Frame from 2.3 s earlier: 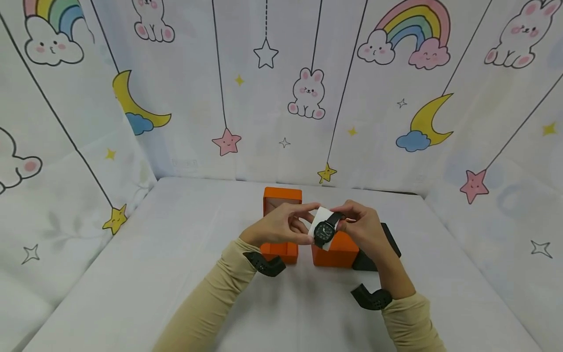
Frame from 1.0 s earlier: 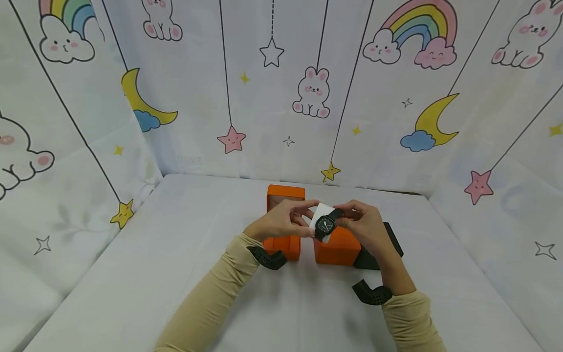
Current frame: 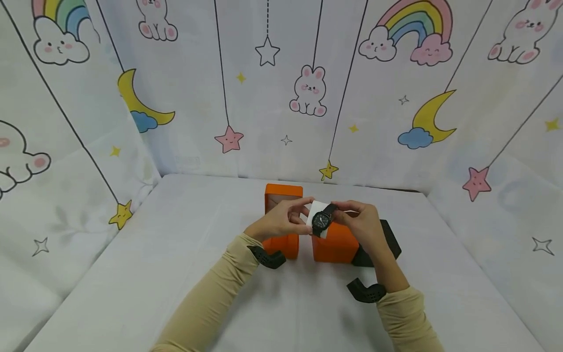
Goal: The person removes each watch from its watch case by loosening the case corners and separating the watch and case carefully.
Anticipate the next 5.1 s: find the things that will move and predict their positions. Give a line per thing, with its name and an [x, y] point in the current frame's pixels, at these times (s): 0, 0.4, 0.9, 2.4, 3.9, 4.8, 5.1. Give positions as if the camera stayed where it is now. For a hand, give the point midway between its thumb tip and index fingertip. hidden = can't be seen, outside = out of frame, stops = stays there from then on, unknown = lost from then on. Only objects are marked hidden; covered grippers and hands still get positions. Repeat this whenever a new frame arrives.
black wristwatch: [322, 220] [323, 220] [322, 219] [305, 235] [276, 278] [282, 288] [274, 288]
white watch cushion: [318, 214] [318, 214] [317, 213] [301, 200] [299, 221] [296, 227] [295, 229]
left hand: [315, 214] [317, 214] [316, 213] [300, 198] [302, 223] [299, 227] [299, 228]
right hand: [334, 209] [336, 208] [335, 206] [313, 222] [280, 261] [278, 273] [278, 274]

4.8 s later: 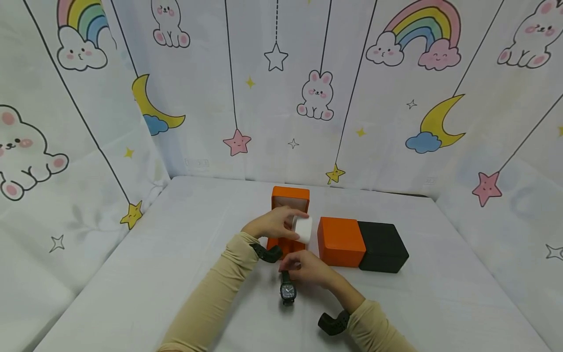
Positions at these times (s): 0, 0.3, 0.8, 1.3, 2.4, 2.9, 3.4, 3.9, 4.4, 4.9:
white watch cushion: [303, 229] [302, 231] [302, 232] [302, 231] [297, 231] [299, 230] [291, 229] [289, 229] stops
left hand: [305, 229] [305, 230] [305, 231] [305, 231] [302, 232] [304, 230] [297, 229] [294, 230] stops

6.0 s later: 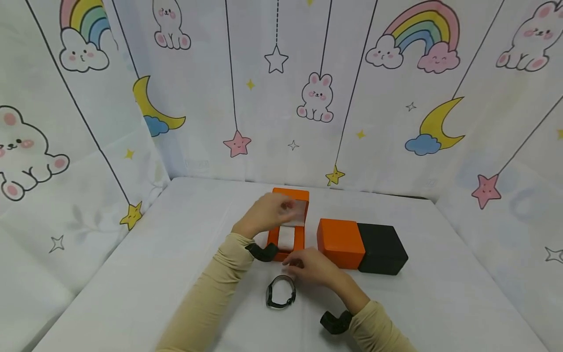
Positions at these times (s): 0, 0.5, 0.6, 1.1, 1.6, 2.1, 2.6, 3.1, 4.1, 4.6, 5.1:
left hand: [297, 211] [283, 189] [283, 189] [284, 194] [284, 196] [284, 199] [284, 204] [283, 208] [285, 212] [284, 220] [283, 226]
right hand: [286, 270] [292, 264] [292, 265] [290, 267] [289, 269] [289, 268] [289, 268] [298, 252] [295, 244] [293, 244] [291, 246]

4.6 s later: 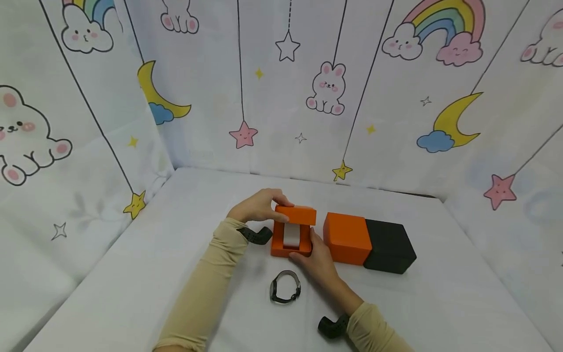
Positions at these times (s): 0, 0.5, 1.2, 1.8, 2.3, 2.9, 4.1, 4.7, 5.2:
orange watch box: [347, 239] [347, 239] [347, 239] [347, 239] [347, 239] [347, 239] [347, 239] [345, 240] [330, 231]
left hand: [292, 216] [290, 222] [296, 232] [299, 235] [302, 239] [306, 239] [351, 245] [346, 244] [331, 235]
right hand: [300, 240] [297, 242] [297, 244] [297, 243] [295, 242] [295, 247] [366, 213] [355, 219] [346, 223]

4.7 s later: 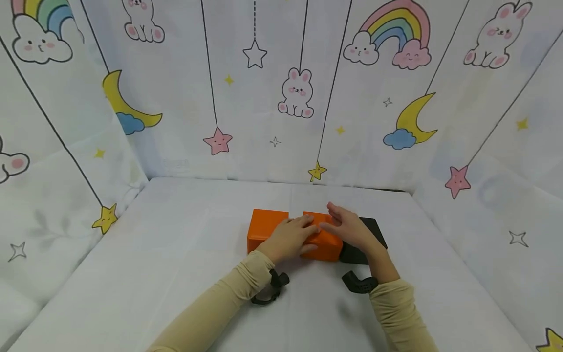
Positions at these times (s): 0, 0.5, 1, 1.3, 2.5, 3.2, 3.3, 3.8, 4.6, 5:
orange watch box: [321, 237] [307, 229] [307, 229] [306, 226] [306, 222] stops
left hand: [320, 239] [305, 232] [305, 228] [305, 227] [296, 219] [298, 217] [299, 218] [306, 217] stops
right hand: [326, 214] [319, 219] [319, 226] [318, 226] [309, 233] stops

